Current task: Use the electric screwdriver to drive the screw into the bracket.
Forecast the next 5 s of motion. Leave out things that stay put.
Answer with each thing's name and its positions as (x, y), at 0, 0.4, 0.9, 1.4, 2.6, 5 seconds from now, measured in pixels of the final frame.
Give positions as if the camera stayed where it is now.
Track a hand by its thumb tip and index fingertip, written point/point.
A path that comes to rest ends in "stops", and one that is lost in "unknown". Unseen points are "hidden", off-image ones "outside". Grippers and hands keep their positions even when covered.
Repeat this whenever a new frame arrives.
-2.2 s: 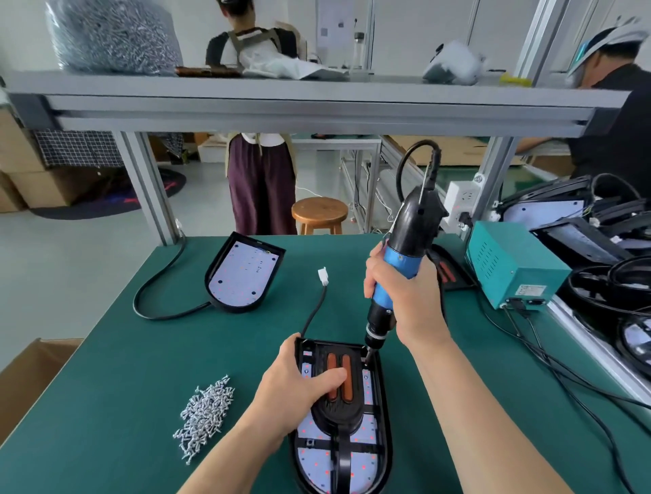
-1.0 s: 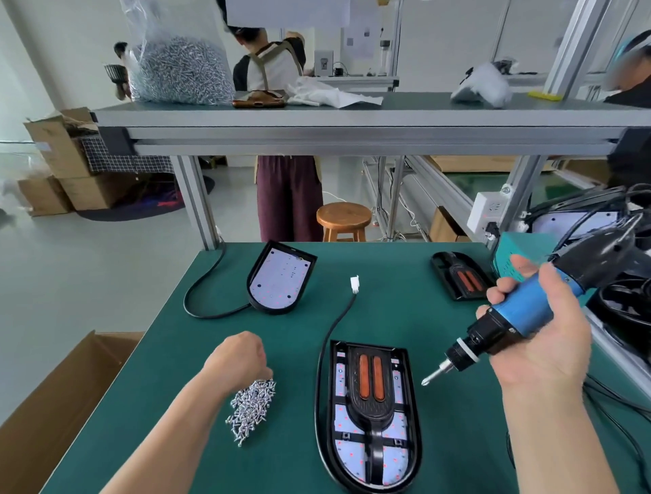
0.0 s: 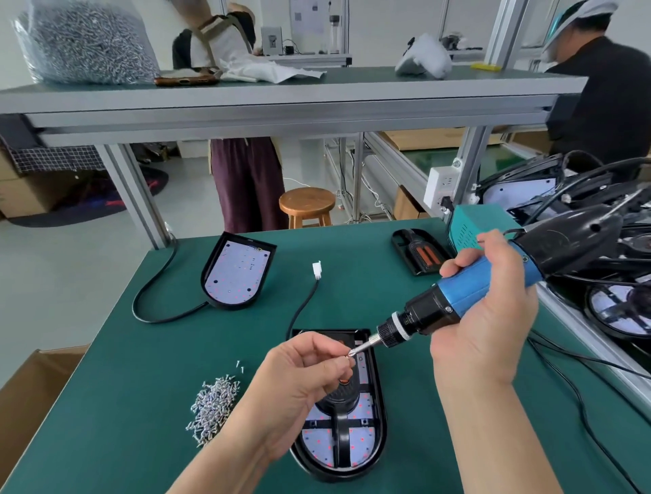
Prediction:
blue and black electric screwdriver: (488, 277) (484, 282) (465, 287) (444, 304) (413, 316) (463, 299)
small silver screw: (349, 354) (354, 360) (352, 371) (373, 409) hidden hidden
left hand: (351, 368)/(348, 353) (357, 371)/(352, 358) (346, 376)/(356, 334) (323, 361)/(278, 325) (348, 373)/(305, 340) (329, 392)/(329, 380)
right hand: (479, 235)/(482, 249) (478, 240)/(479, 258) (452, 252)/(456, 261) (421, 272)/(430, 284) (381, 303)/(394, 311) (456, 257)/(451, 269)

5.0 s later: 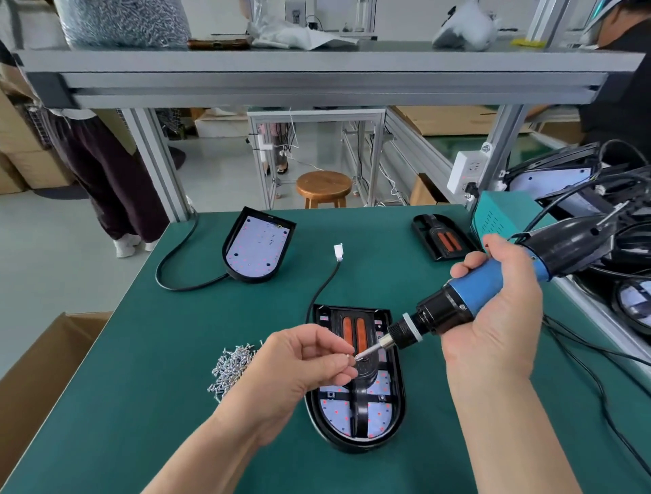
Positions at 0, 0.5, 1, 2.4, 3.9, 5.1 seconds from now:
blue and black electric screwdriver: (495, 279) (495, 281) (494, 282) (400, 284) (357, 291) (442, 274)
left hand: (351, 363)/(351, 351) (355, 369)/(356, 356) (360, 369)/(360, 349) (349, 332)/(319, 325) (333, 343)/(317, 348) (261, 319)/(246, 328)

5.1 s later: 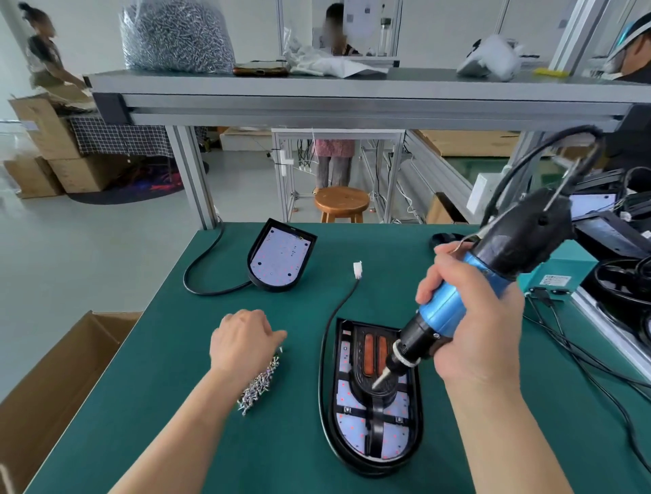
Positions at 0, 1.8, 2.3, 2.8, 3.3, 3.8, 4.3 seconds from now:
blue and black electric screwdriver: (466, 290) hidden hidden (501, 290) (417, 241) (404, 245) (392, 246)
small silver screw: hidden (379, 360) (376, 357) (368, 348) (355, 327) (351, 333) hidden
left hand: (281, 326)/(267, 335) (377, 370)/(376, 356) (377, 367)/(377, 341) (360, 354)/(342, 304) (375, 358)/(350, 336) stops

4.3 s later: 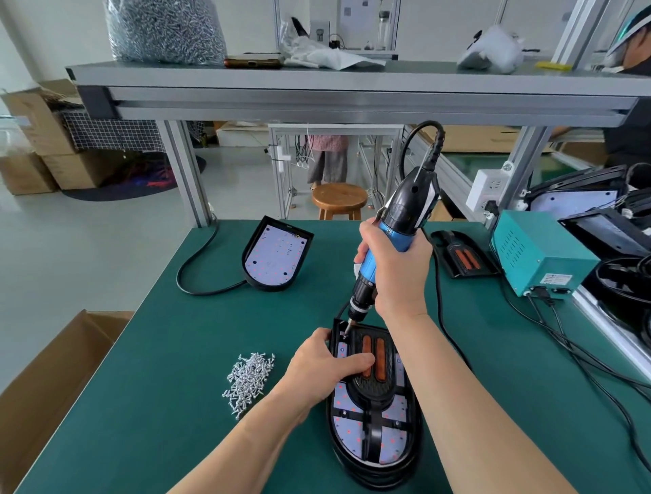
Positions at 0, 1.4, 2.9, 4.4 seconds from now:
blue and black electric screwdriver: (390, 245) (366, 251) (439, 330) (453, 328)
assembled black lamp with orange strips: (373, 398) (373, 397) (369, 390) (357, 328)
left hand: (374, 359)/(348, 342) (372, 357)/(348, 348) (363, 346)/(343, 339) (326, 275)/(306, 309)
right hand: (363, 227)/(370, 233) (336, 240)/(346, 246) (424, 309)/(440, 312) (386, 314)/(359, 311)

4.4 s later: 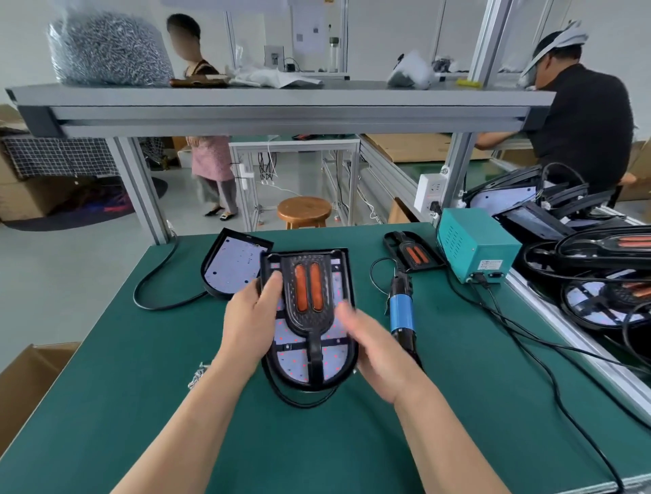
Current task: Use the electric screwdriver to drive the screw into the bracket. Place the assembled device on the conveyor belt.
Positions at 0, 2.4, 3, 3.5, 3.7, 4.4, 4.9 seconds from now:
assembled black lamp with orange strips: (308, 318) outside outside outside outside (648, 307) (640, 304)
left hand: (278, 272)/(263, 308) (309, 340)/(304, 346) (315, 357)/(318, 353) (323, 343)/(322, 351) (323, 344)/(322, 351) (322, 344)/(320, 352) (320, 342)/(314, 351)
right hand: (335, 303)/(313, 305) outside outside (626, 344)/outside (641, 344)/outside (562, 329)/(571, 304) (557, 314)/(576, 289)

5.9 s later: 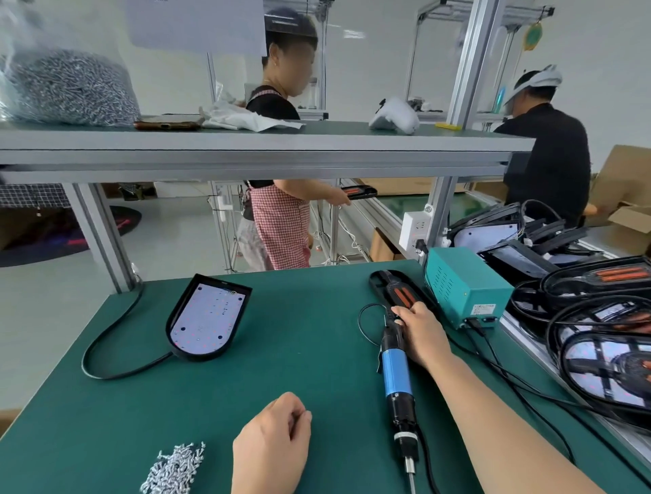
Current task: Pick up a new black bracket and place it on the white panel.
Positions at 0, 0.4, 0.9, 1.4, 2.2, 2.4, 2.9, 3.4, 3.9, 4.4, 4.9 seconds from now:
black bracket with orange strips: (399, 291) (404, 309) (407, 311) (408, 309) (416, 292) (424, 293) (428, 295) (470, 283) (351, 361) (341, 396) (329, 409)
white panel in black housing with cable: (207, 318) (207, 318) (211, 313) (246, 331) (264, 340) (302, 358) (329, 394) (339, 397) (338, 405) (340, 409) (331, 419)
left hand: (306, 408)/(299, 420) (302, 405)/(295, 416) (215, 373)/(207, 354) (267, 373)/(260, 372) (253, 347)/(228, 376) (259, 359)/(255, 384) (284, 400)/(263, 378) (313, 425)/(314, 388) (313, 452)/(316, 439) (314, 445)/(325, 432) (301, 426)/(301, 394)
right hand: (392, 315)/(405, 326) (417, 329)/(423, 332) (432, 335)/(432, 336) (430, 333)/(428, 334) (437, 321)/(443, 300) (443, 318)/(454, 298) (444, 316)/(461, 290) (479, 302)/(519, 274) (378, 321)/(372, 296) (363, 356)/(349, 327) (359, 374)/(344, 338)

